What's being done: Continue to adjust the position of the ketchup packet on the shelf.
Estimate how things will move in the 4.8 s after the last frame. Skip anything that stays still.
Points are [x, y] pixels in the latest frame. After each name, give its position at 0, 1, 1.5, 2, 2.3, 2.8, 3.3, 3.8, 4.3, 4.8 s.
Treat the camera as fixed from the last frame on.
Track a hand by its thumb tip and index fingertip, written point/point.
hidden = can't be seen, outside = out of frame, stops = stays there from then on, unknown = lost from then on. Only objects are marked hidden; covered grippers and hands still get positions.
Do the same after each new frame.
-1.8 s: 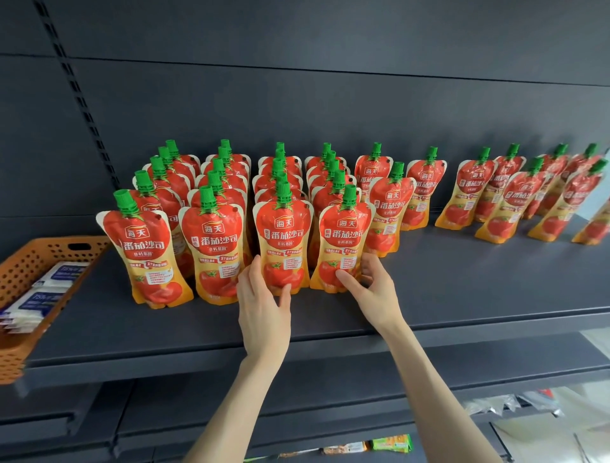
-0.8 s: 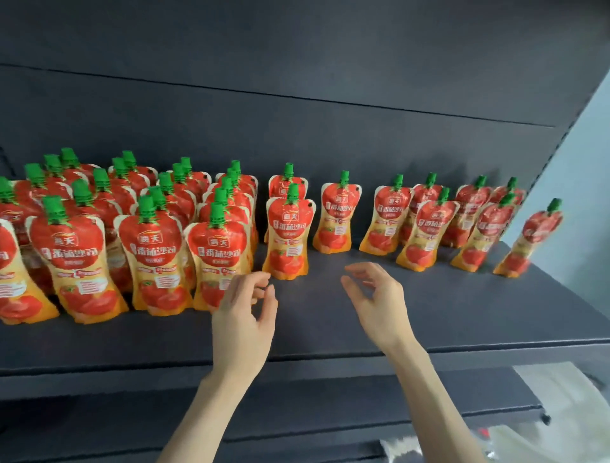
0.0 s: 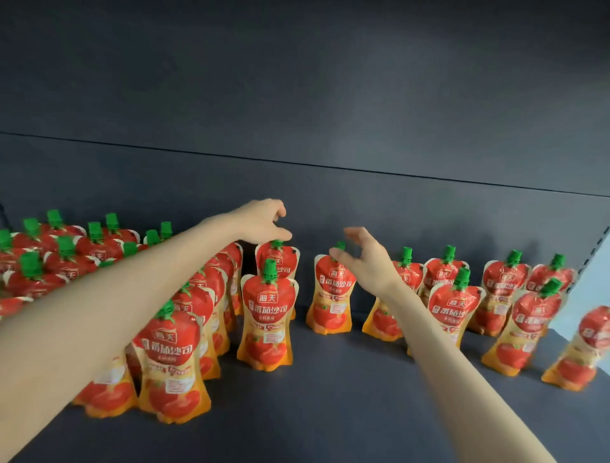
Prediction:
red ketchup pouch with green cap: [267, 320] [267, 320] [267, 320] [267, 320] [267, 320] [267, 320] [267, 320] [267, 320] [330, 341] [272, 315]
red ketchup pouch with green cap: [452, 313] [452, 313] [452, 313] [452, 313] [452, 313] [452, 313] [452, 313] [452, 313] [443, 325] [348, 319]
red ketchup pouch with green cap: [332, 292] [328, 284] [329, 285] [329, 284] [329, 284] [329, 284] [335, 267] stops
left hand: [291, 234]/[285, 213] [288, 248]/[290, 247] [288, 249]/[290, 248] [287, 248]/[290, 248] [288, 249]/[290, 248] [289, 248]/[292, 244] [295, 228]/[294, 220] [306, 280]/[310, 273] [362, 326]/[325, 291] [292, 327]/[271, 305]
right hand: [332, 247]/[345, 226] [329, 253]/[331, 241] [329, 254]/[331, 240] [329, 253]/[331, 241] [329, 253]/[330, 242] [328, 254]/[330, 241] [341, 251]/[346, 229] [427, 292]/[422, 276] [442, 312]/[460, 291] [343, 321]/[350, 302]

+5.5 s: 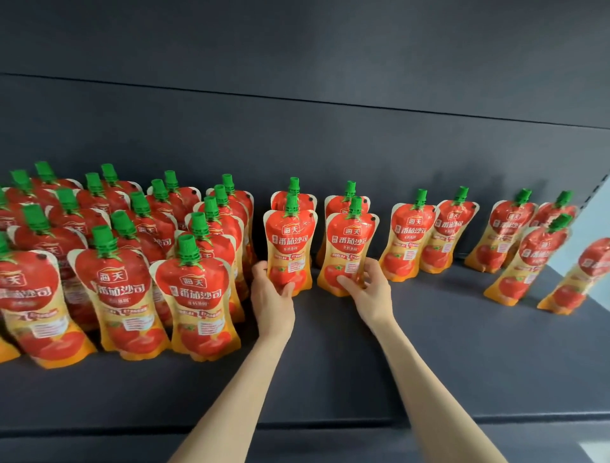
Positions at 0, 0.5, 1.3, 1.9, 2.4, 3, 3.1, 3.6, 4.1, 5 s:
red ketchup pouch with green cap: [290, 249] [290, 245] [291, 242] [290, 241] [290, 241] [292, 234] stops
red ketchup pouch with green cap: [347, 250] [344, 246] [343, 245] [343, 245] [343, 245] [347, 232] stops
red ketchup pouch with green cap: [529, 263] [529, 263] [529, 263] [529, 263] [529, 263] [529, 263] [529, 263] [529, 263] [529, 262] [546, 417]
red ketchup pouch with green cap: [581, 277] [581, 277] [581, 277] [581, 277] [581, 277] [581, 277] [581, 277] [581, 277] [584, 268] [579, 371]
left hand: [293, 280]/[271, 262] [291, 275]/[267, 253] [296, 272]/[270, 254] [294, 273]/[270, 254] [293, 275]/[264, 252] [405, 279]/[406, 272] [452, 286]/[455, 281] [564, 271]/[532, 250] [544, 262]/[521, 252] [543, 388]/[524, 374]
right hand: [339, 274]/[353, 261] [337, 270]/[349, 255] [336, 270]/[350, 256] [336, 271]/[350, 255] [335, 271]/[351, 255] [464, 274]/[462, 271] [509, 282]/[508, 279] outside [581, 270]/[576, 262] [578, 358]/[562, 357]

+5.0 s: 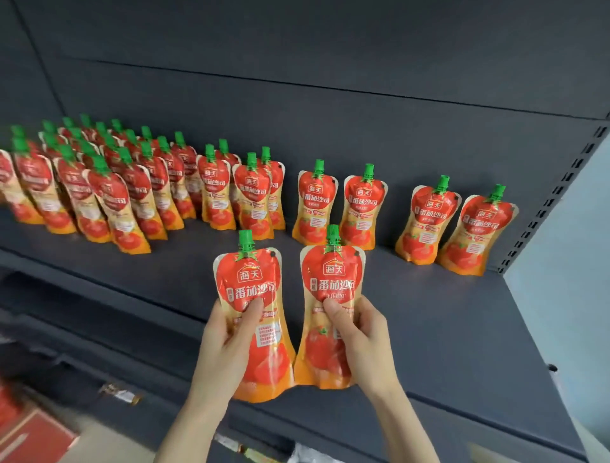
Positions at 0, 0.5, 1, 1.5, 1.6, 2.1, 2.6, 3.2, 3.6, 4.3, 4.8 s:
red ketchup pouch with green cap: [254, 320] [133, 283] [175, 212] [194, 203] [193, 202] [198, 201] stops
red ketchup pouch with green cap: [330, 313] [201, 289] [225, 223] [234, 212] [238, 214] [239, 211] [238, 209] stops
left hand: [259, 298]/[257, 288] [145, 280]/[151, 270] [185, 216]/[183, 201] [203, 218]/[197, 200] [203, 221]/[192, 203] [201, 219]/[194, 202] [200, 221]/[191, 203] [201, 221]/[193, 203] [201, 222]/[194, 203] [202, 222]/[195, 203] [200, 225]/[188, 202]
right hand: [328, 300]/[324, 300] [201, 279]/[204, 276] [224, 220]/[230, 221] [230, 227]/[240, 216] [229, 233]/[245, 221] [233, 238]/[247, 223] [235, 229]/[253, 218] [234, 229]/[250, 218] [237, 230]/[252, 221] stops

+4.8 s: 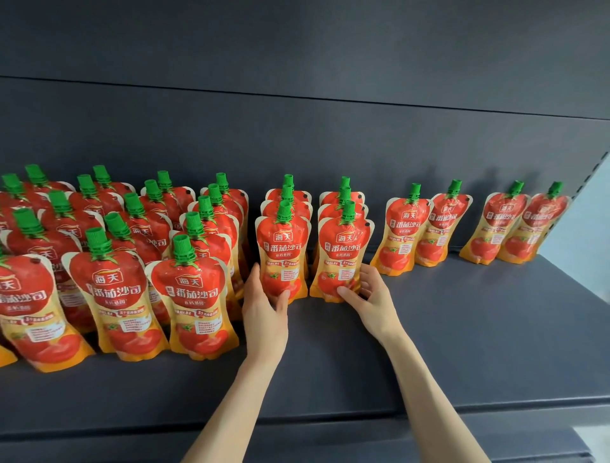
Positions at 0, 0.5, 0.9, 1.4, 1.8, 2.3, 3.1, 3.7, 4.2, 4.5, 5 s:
red ketchup pouch with green cap: [282, 257] [287, 235] stops
red ketchup pouch with green cap: [340, 257] [348, 236] stops
red ketchup pouch with green cap: [401, 234] [401, 234] [401, 234] [402, 239] [414, 257] [329, 312] [286, 294] [284, 277] stops
red ketchup pouch with green cap: [439, 227] [439, 227] [439, 227] [443, 229] [468, 245] [391, 301] [346, 291] [347, 281] stops
left hand: [287, 289]/[255, 263] [341, 291]/[339, 279] [429, 210]/[415, 190] [423, 212]/[396, 198] [437, 227]/[410, 212] [340, 285]/[325, 262] [296, 324]/[266, 295] [289, 306]/[261, 279] [290, 306]/[255, 282] stops
right hand: [338, 285]/[349, 265] [408, 286]/[405, 284] [470, 211]/[467, 207] [447, 210]/[446, 203] [471, 222]/[468, 219] [396, 269]/[389, 265] [334, 313]/[349, 289] [336, 309]/[354, 286] [334, 308]/[352, 287] stops

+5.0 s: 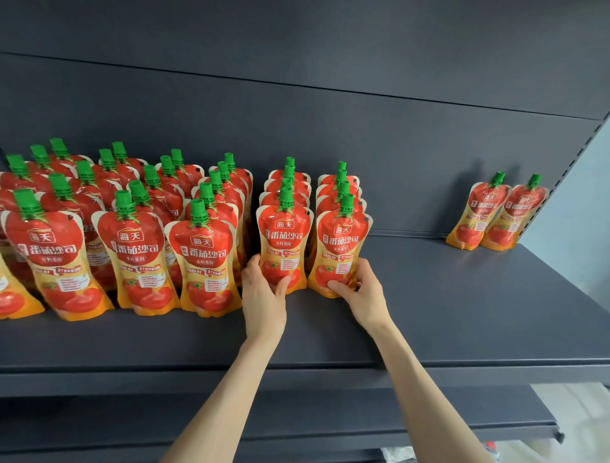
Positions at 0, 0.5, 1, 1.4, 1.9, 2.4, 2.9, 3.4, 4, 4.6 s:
red ketchup pouch with green cap: [283, 246] [283, 245] [282, 245] [282, 245] [286, 224] stops
red ketchup pouch with green cap: [479, 214] [479, 214] [479, 214] [479, 214] [479, 214] [479, 214] [479, 214] [479, 214] [507, 227] [521, 346]
red ketchup pouch with green cap: [515, 216] [515, 216] [515, 216] [515, 216] [515, 216] [515, 216] [515, 216] [515, 216] [543, 220] [539, 312]
left hand: [289, 273]/[259, 252] [286, 273]/[259, 253] [286, 273]/[258, 253] [285, 274]/[259, 253] [298, 294]/[270, 266] [488, 339]/[478, 325] [577, 296]/[571, 283] [492, 219]/[463, 201] [519, 227]/[506, 220] [530, 335]/[510, 325]
right hand: [329, 277]/[341, 261] [329, 279]/[345, 262] [329, 279]/[345, 261] [328, 279]/[345, 261] [348, 294]/[363, 268] [534, 328]/[526, 317] outside [541, 220]/[542, 213] [539, 225]/[541, 220] [547, 306]/[523, 309]

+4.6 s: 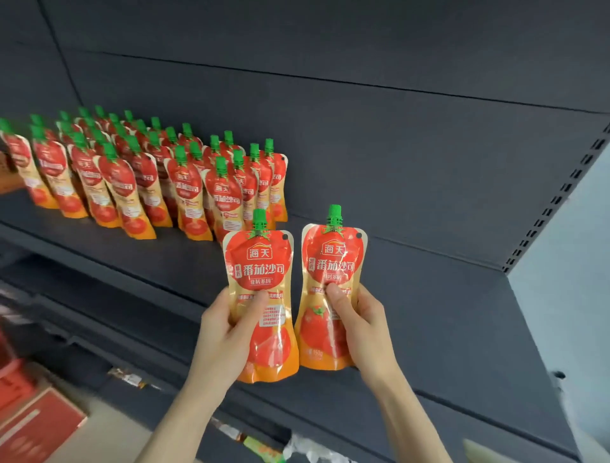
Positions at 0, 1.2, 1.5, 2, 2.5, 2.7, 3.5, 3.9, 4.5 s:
red ketchup pouch with green cap: [261, 303] [147, 206] [161, 209] [169, 207] [165, 207] stops
red ketchup pouch with green cap: [330, 294] [191, 222] [201, 227] [212, 221] stops
left hand: [265, 292]/[268, 284] [157, 211]/[158, 199] [166, 235]/[161, 212] [169, 232]/[168, 209] [166, 233]/[161, 209] stops
right hand: [330, 286]/[318, 287] [193, 223]/[195, 218] [190, 247]/[204, 235] [199, 243]/[220, 234] stops

